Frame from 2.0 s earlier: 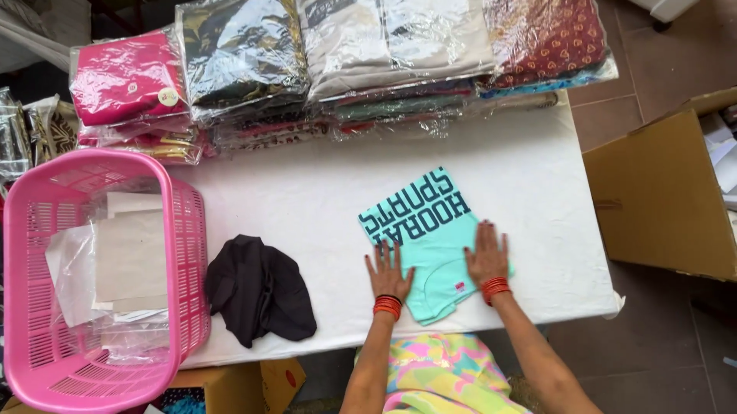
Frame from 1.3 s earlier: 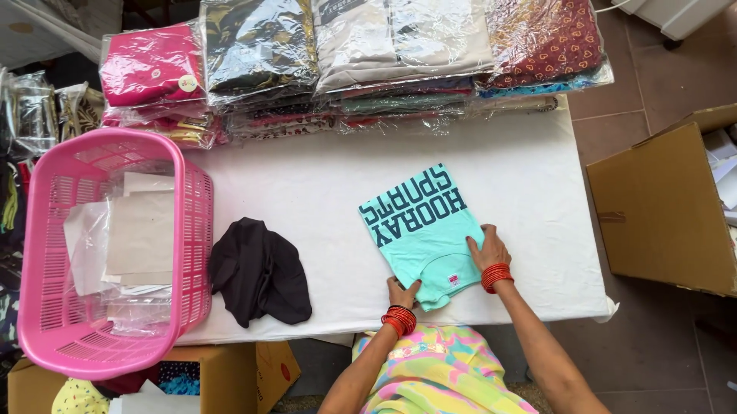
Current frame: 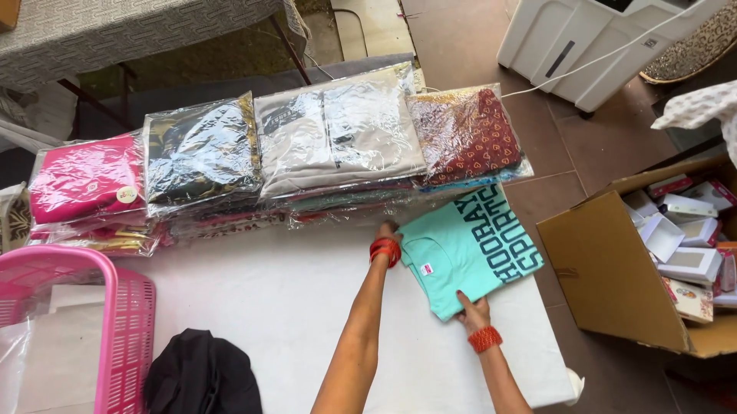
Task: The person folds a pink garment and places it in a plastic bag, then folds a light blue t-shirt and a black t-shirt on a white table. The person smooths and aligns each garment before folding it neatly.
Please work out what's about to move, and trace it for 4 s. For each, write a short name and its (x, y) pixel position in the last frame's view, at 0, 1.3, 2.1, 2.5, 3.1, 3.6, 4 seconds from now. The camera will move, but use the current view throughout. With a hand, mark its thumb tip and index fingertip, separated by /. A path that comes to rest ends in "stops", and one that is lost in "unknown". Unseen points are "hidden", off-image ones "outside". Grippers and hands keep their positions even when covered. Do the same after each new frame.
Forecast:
light blue HOORAY SPORTS t-shirt: (466, 250) (428, 256) stops
black GUCCI t-shirt: (200, 377) (194, 383) (304, 355) (272, 341) (301, 362) (254, 355) (290, 327)
left hand: (403, 231)/(399, 221) (227, 377)/(212, 365) (277, 380)/(282, 363) (215, 357)/(223, 314) (265, 374)/(251, 308) (246, 346)/(260, 332) (210, 353)/(239, 328)
right hand: (458, 290)/(469, 281) (460, 304)/(474, 285) (307, 368)/(300, 326) (302, 358)/(313, 319) (322, 329)/(316, 323) (282, 355)/(298, 306) (337, 325)/(323, 313)

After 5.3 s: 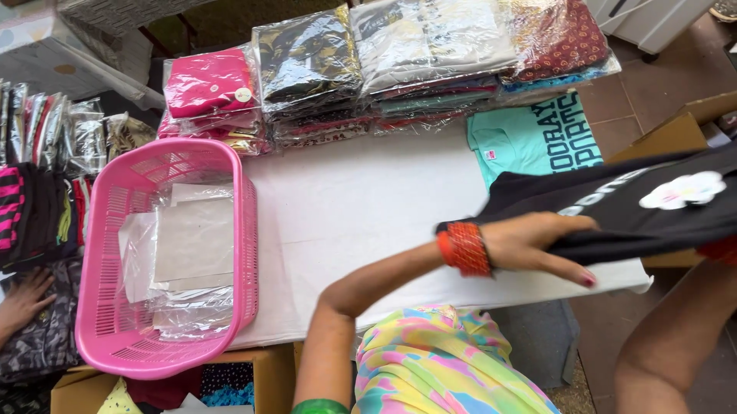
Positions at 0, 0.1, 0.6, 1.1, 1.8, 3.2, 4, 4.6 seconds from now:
black GUCCI t-shirt: (616, 209) (633, 201) (475, 196) (423, 221) (423, 212) (428, 234) (425, 228) (429, 219)
left hand: (581, 280)/(592, 240) (607, 284)/(615, 250) (401, 240)/(400, 237) (377, 297)/(360, 282) (357, 263)/(347, 259) (334, 217)/(326, 204) (332, 171)/(328, 169) (336, 154)/(331, 144)
right hand: (720, 107)/(715, 90) (703, 88)/(697, 70) (421, 103)/(407, 90) (445, 188)/(447, 171) (524, 255)/(532, 254) (505, 185)/(506, 178) (485, 140)/(483, 136) (491, 127)/(494, 116)

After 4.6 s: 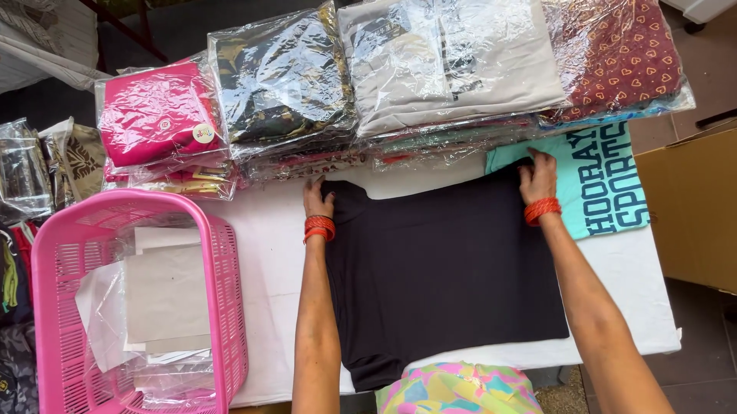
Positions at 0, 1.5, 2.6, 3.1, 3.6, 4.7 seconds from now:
black GUCCI t-shirt: (443, 274) (443, 254) (439, 263) (436, 272) (437, 274) (439, 253)
left hand: (330, 192)/(323, 179) (377, 323)/(357, 302) (373, 378)/(367, 375) (371, 367)/(361, 367) (364, 375)/(367, 373) (341, 323)/(332, 320)
right hand: (524, 165)/(528, 151) (550, 313)/(576, 290) (562, 332)/(560, 323) (571, 335)/(558, 320) (569, 333)/(563, 324) (548, 275)/(562, 261)

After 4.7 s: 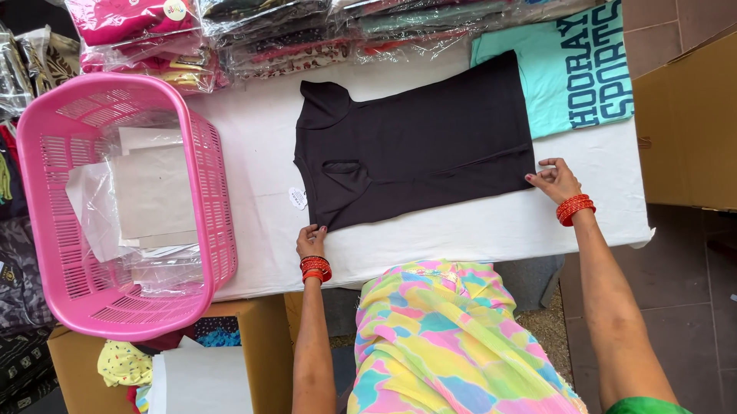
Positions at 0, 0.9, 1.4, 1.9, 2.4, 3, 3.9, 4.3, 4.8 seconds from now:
black GUCCI t-shirt: (417, 147) (417, 154) (434, 175) (426, 190) (433, 191) (433, 191) (432, 192) (423, 212) (422, 216)
left hand: (324, 227)/(315, 226) (316, 224)/(313, 225) (319, 234)/(317, 235) (320, 252)/(310, 248) (357, 253)/(346, 228) (339, 157)/(340, 136) (337, 140)/(329, 139) (331, 217)/(330, 216) (328, 211)/(321, 214)
right hand: (526, 176)/(542, 164) (528, 179)/(546, 165) (547, 223)/(565, 208) (534, 224)/(555, 209) (496, 231)/(508, 202) (532, 148)/(527, 120) (534, 143)/(528, 135) (530, 192)/(524, 185) (532, 195)/(529, 188)

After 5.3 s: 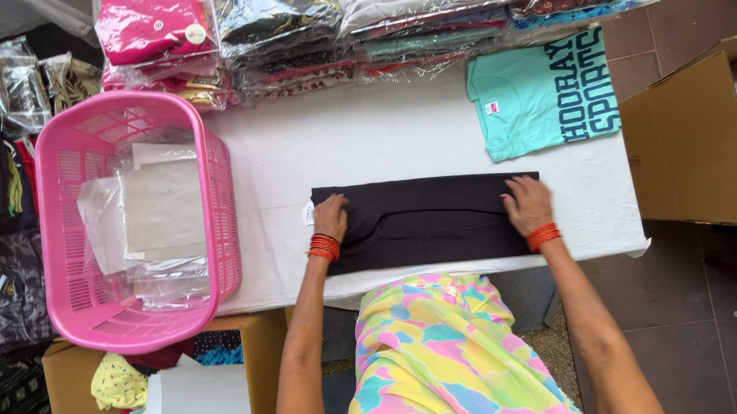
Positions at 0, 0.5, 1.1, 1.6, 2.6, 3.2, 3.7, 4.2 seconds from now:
black GUCCI t-shirt: (426, 222) (428, 220) (428, 220) (425, 216) (381, 226) (371, 227) (363, 226) (374, 228)
left hand: (343, 213)/(347, 207) (373, 202)/(355, 181) (374, 211)/(353, 190) (380, 217)/(362, 196) (359, 243)/(379, 228) (296, 298)/(315, 278) (330, 237)/(327, 224) (331, 195)/(331, 191)
right hand: (502, 197)/(508, 183) (465, 194)/(472, 167) (532, 189)/(558, 178) (520, 202)/(542, 211) (409, 202)/(413, 193) (336, 228)/(346, 213) (383, 221)/(377, 202) (409, 187)/(412, 183)

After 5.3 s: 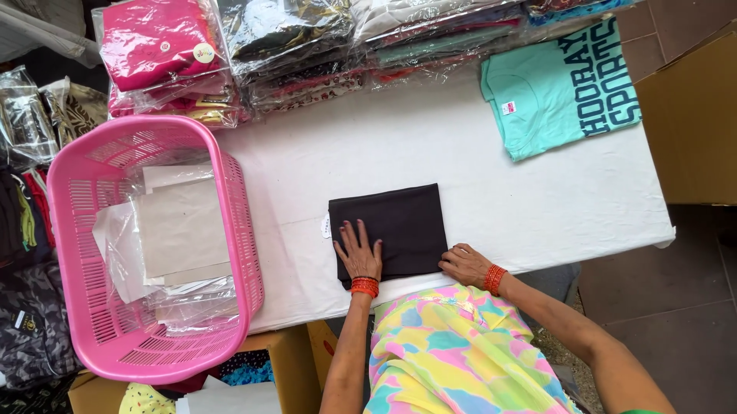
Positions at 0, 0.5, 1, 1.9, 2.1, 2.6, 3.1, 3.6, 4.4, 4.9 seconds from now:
black GUCCI t-shirt: (389, 235) (389, 235) (392, 239) (410, 237) (493, 233) (451, 211) (444, 210) (443, 207) (454, 203) (455, 202)
left hand: (379, 239)/(359, 220) (418, 275)/(409, 244) (433, 280)/(419, 247) (402, 276)/(417, 248) (452, 274)/(458, 264) (419, 213)/(426, 212) (441, 250)/(435, 242) (446, 246)/(443, 244) (432, 254)/(442, 255) (454, 259)/(442, 257)
right hand: (445, 273)/(440, 263) (451, 247)/(453, 231) (423, 202)/(429, 198) (449, 201)/(443, 187) (525, 207)/(523, 176) (458, 150)/(454, 140) (502, 187)/(506, 179) (490, 216)/(505, 209) (493, 252)/(499, 241) (509, 208)/(501, 208)

